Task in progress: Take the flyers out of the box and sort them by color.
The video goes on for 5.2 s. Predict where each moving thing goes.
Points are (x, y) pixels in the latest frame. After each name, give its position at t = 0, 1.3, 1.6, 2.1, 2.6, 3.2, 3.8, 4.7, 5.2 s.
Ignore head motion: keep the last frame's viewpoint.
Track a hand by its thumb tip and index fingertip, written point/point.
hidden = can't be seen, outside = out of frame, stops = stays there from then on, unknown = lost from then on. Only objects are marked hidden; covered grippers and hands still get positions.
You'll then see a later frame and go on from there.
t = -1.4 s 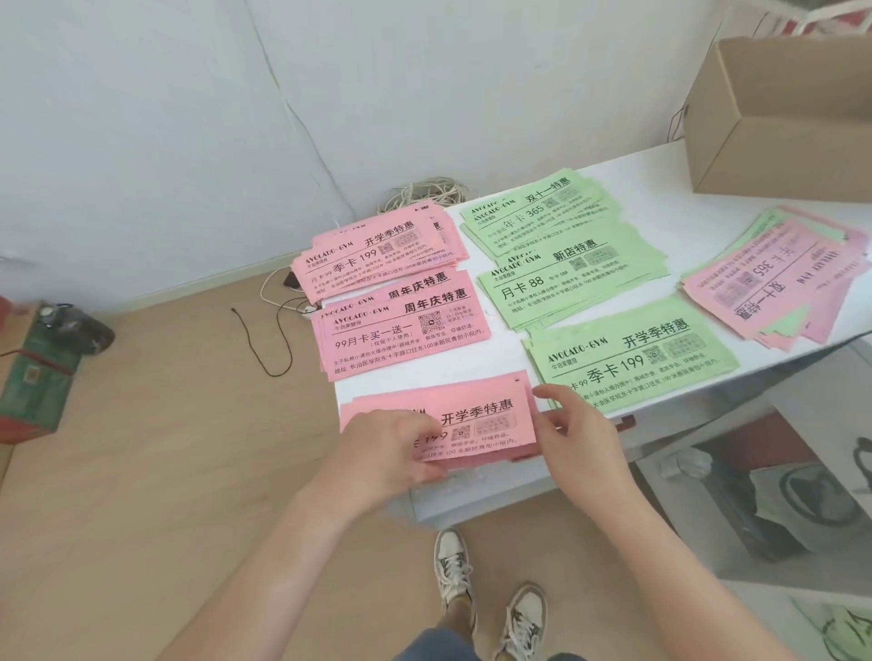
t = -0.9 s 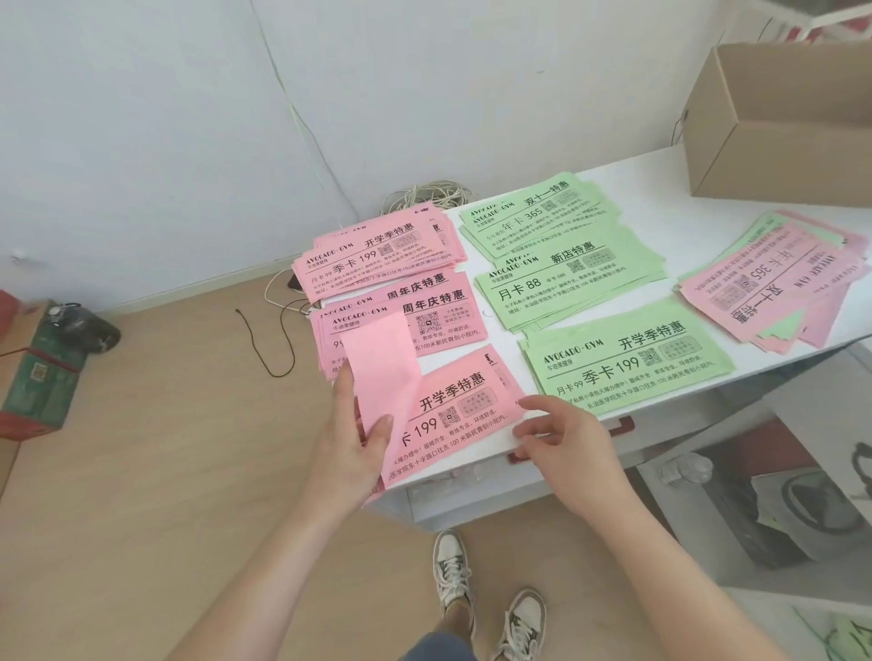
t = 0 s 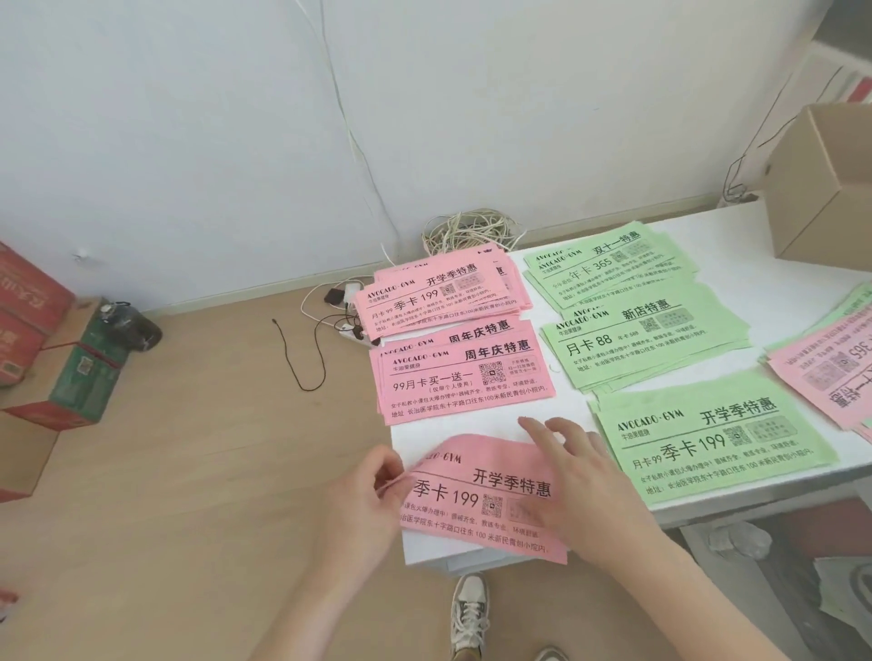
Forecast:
pink 季卡 199 flyer: (477, 496) (429, 326) (377, 239) (437, 297) stops
pink 学期卡 199 flyer: hidden (527, 332) (459, 280) hidden hidden hidden hidden hidden hidden
pink 年卡 365 flyers: (834, 365) (834, 365) (834, 365) (834, 365) (834, 365) (834, 365) (864, 341) (840, 344) (601, 400)
left hand: (405, 477)/(401, 481) (355, 306)/(351, 297) (316, 259)/(307, 255) (378, 290)/(359, 277) (426, 293)/(432, 281) (817, 367)/(826, 353) (847, 353)/(858, 334) (828, 283)/(836, 272) (559, 385)/(553, 344)
right hand: (519, 488)/(520, 408) (550, 312)/(534, 309) (524, 241)/(514, 243) (516, 273)/(510, 257) (513, 302)/(522, 269) (870, 405)/outside outside outside (761, 368)/(778, 375)

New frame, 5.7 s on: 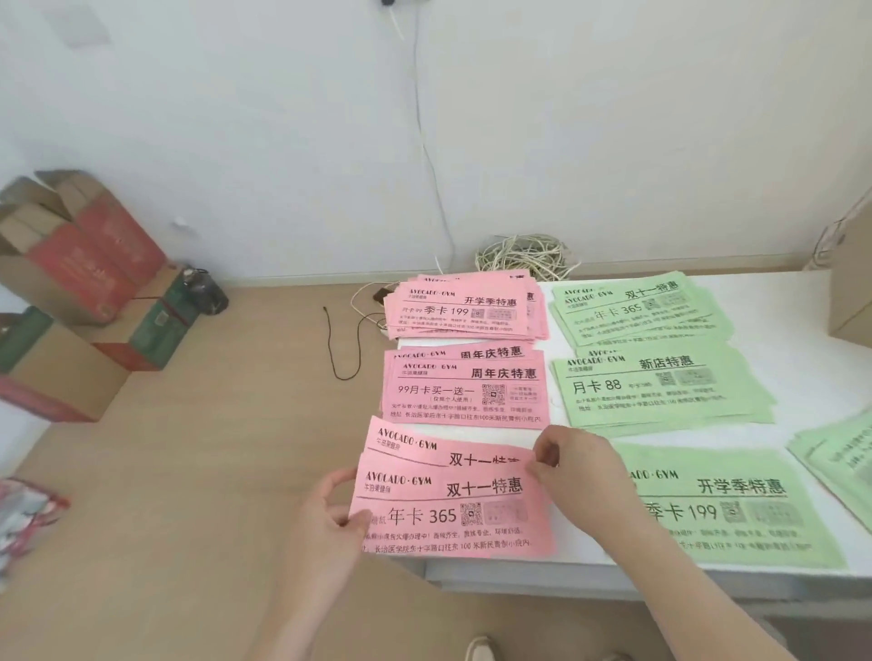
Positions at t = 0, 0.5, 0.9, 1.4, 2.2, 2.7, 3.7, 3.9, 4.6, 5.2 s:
pink 年卡 365 flyers: (454, 493) (454, 497) (463, 490) (433, 458) stops
green 年卡 365 flyers: (842, 461) (842, 461) (842, 461) (842, 461) (840, 449) (832, 448) (840, 435) (842, 432) outside outside
left hand: (366, 518)/(364, 473) (375, 501)/(365, 465) (466, 522)/(459, 488) (611, 463)/(623, 438) (850, 478)/outside outside outside outside outside outside
right hand: (532, 459)/(536, 457) (494, 550)/(473, 468) (491, 541)/(481, 470) (819, 500)/(849, 437) outside outside outside outside outside outside

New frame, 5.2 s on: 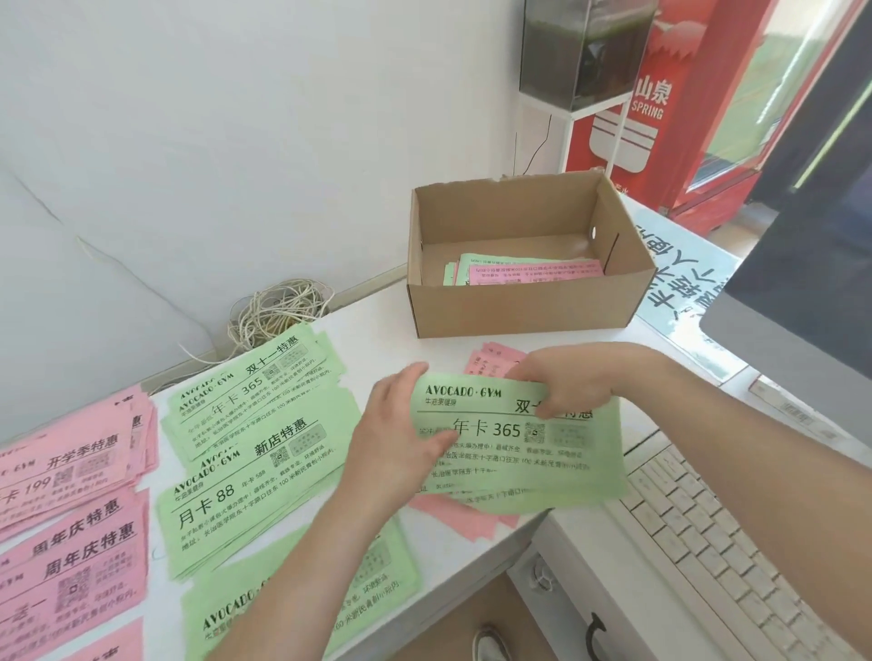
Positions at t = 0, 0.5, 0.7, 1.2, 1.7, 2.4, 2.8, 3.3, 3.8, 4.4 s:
green 年卡 365 flyers: (515, 433) (507, 409) (502, 412) (496, 410) (467, 341) (503, 382) (508, 378) (454, 364) (483, 391) (493, 399)
green 月卡 88 flyers: (515, 499) (512, 477) (500, 478) (530, 428) stops
left hand: (459, 429)/(428, 354) (430, 394)/(422, 358) (429, 399)/(427, 369) (512, 453)/(483, 391) (449, 397)/(434, 408) (494, 410)/(467, 419) (516, 422)/(480, 385) (469, 393)/(436, 410) (506, 422)/(480, 408) (501, 452)/(482, 430)
right hand: (538, 414)/(499, 413) (527, 393)/(497, 385) (522, 387)/(503, 355) (578, 413)/(561, 379) (587, 402)/(582, 372) (559, 358)/(546, 353) (550, 385)/(553, 372) (572, 390)/(554, 378) (557, 355)/(544, 349) (527, 361)/(536, 374)

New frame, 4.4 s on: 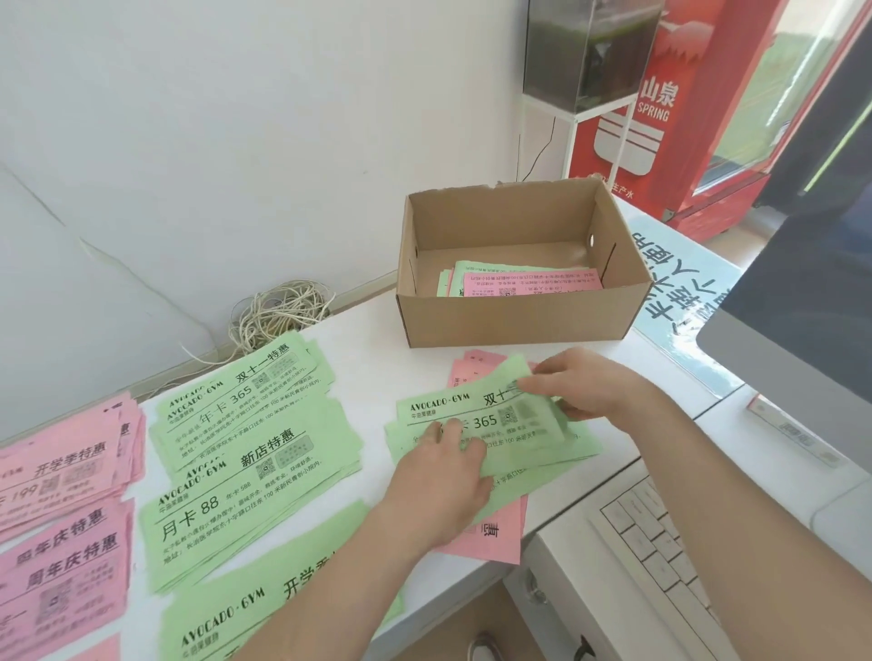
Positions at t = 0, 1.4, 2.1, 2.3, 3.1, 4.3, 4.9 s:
green 年卡 365 flyers: (480, 416) (283, 402) (242, 383) (233, 383) (235, 393) stops
green 月卡 88 flyers: (525, 470) (525, 470) (525, 470) (525, 470) (490, 436) (497, 448) (502, 428)
left hand: (489, 469)/(470, 445) (119, 488)/(138, 467) (222, 426)/(219, 391) (227, 427)/(219, 378) (450, 463)/(458, 415) (440, 404)/(455, 371) (443, 464)/(485, 406)
right hand: (517, 376)/(526, 389) (354, 375)/(346, 374) (296, 356)/(295, 340) (272, 391)/(278, 352) (470, 457)/(493, 386) (537, 401)/(541, 411) (547, 382)/(534, 371)

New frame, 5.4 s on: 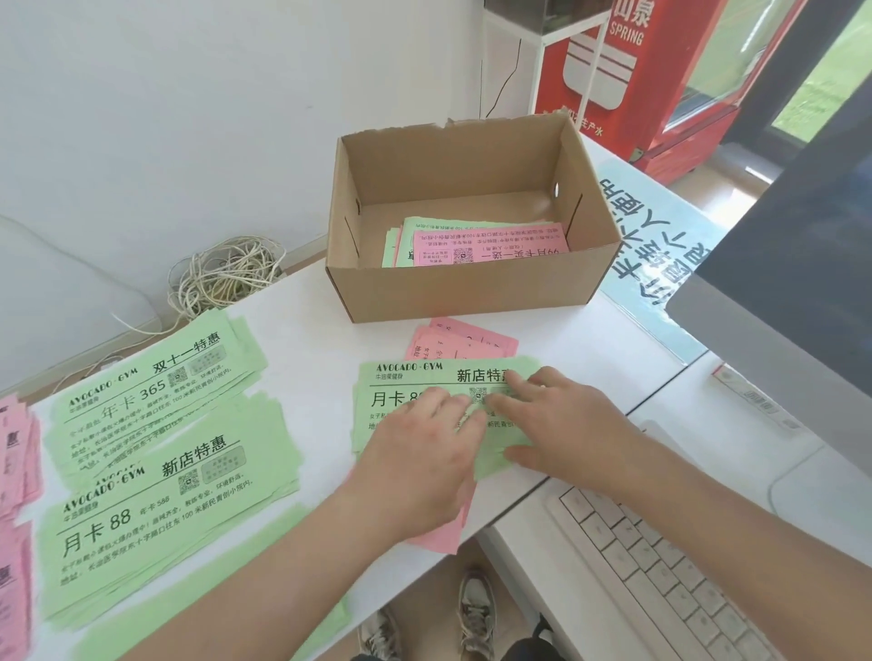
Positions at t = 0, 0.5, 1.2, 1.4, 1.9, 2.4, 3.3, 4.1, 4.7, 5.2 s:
green 月卡 88 flyers: (447, 406) (449, 408) (365, 346) (468, 408) (311, 450) (111, 532) (149, 504) stops
pink 年卡 365 flyers: (443, 529) (443, 529) (443, 529) (443, 529) (443, 529) (443, 529) (443, 529) (429, 451) (424, 444) (392, 419)
left hand: (463, 457)/(473, 417) (463, 432)/(483, 368) (355, 355)/(368, 375) (413, 449)/(428, 396) (159, 485)/(163, 413) (12, 567)/outside (133, 529)/(154, 486) (424, 564)/(399, 528) (409, 504)/(399, 476) (358, 445)/(357, 445)
right hand: (500, 443)/(483, 388) (522, 387)/(530, 341) (494, 380)/(489, 366) (498, 334)/(437, 370) (345, 451)/(312, 426) (195, 474)/(171, 459) (218, 511)/(216, 445) (495, 473)/(468, 431) (446, 512)/(445, 487) (474, 492)/(458, 470)

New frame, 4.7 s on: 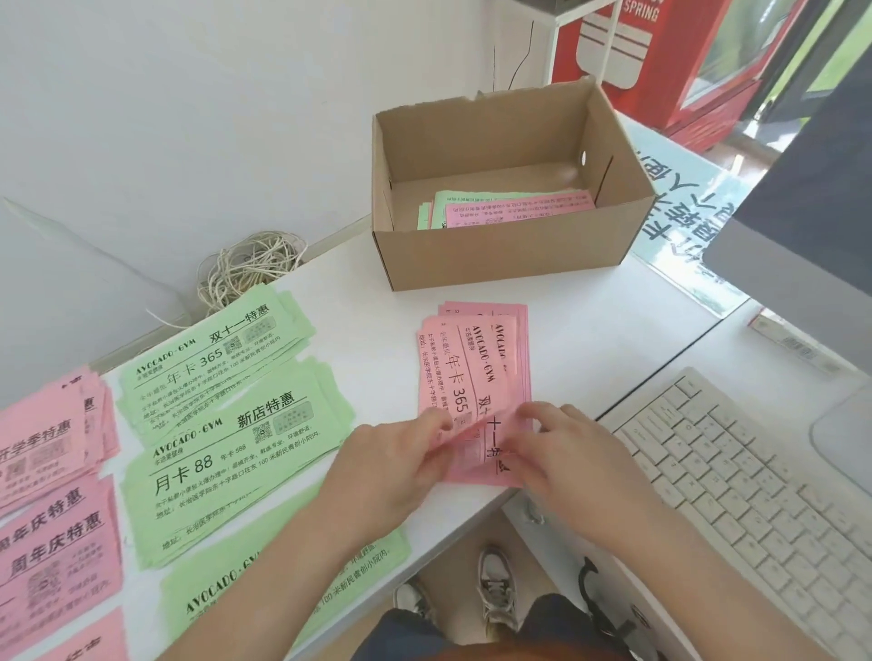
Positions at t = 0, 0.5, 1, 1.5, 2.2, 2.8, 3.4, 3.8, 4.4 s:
pink 年卡 365 flyers: (470, 395) (438, 374) (479, 408) (506, 383) (487, 360) (494, 357) (527, 358) (500, 355) (365, 399)
pink 周年庆 flyer: hidden hidden hidden hidden (420, 355) (427, 328) (429, 338) stops
left hand: (463, 443)/(451, 420) (409, 396)/(408, 396) (455, 505)/(470, 481) (441, 374)/(422, 355) (385, 347)/(391, 357) (366, 367)/(372, 321) (458, 360)/(471, 339) (458, 418)/(448, 362) (217, 450)/(207, 417)
right hand: (497, 452)/(492, 434) (523, 433)/(504, 416) (481, 394)/(479, 394) (531, 387)/(505, 361) (569, 316)/(529, 300) (534, 340)/(556, 275) (551, 337)/(588, 257) (577, 341)/(571, 330) (466, 339)/(448, 324)

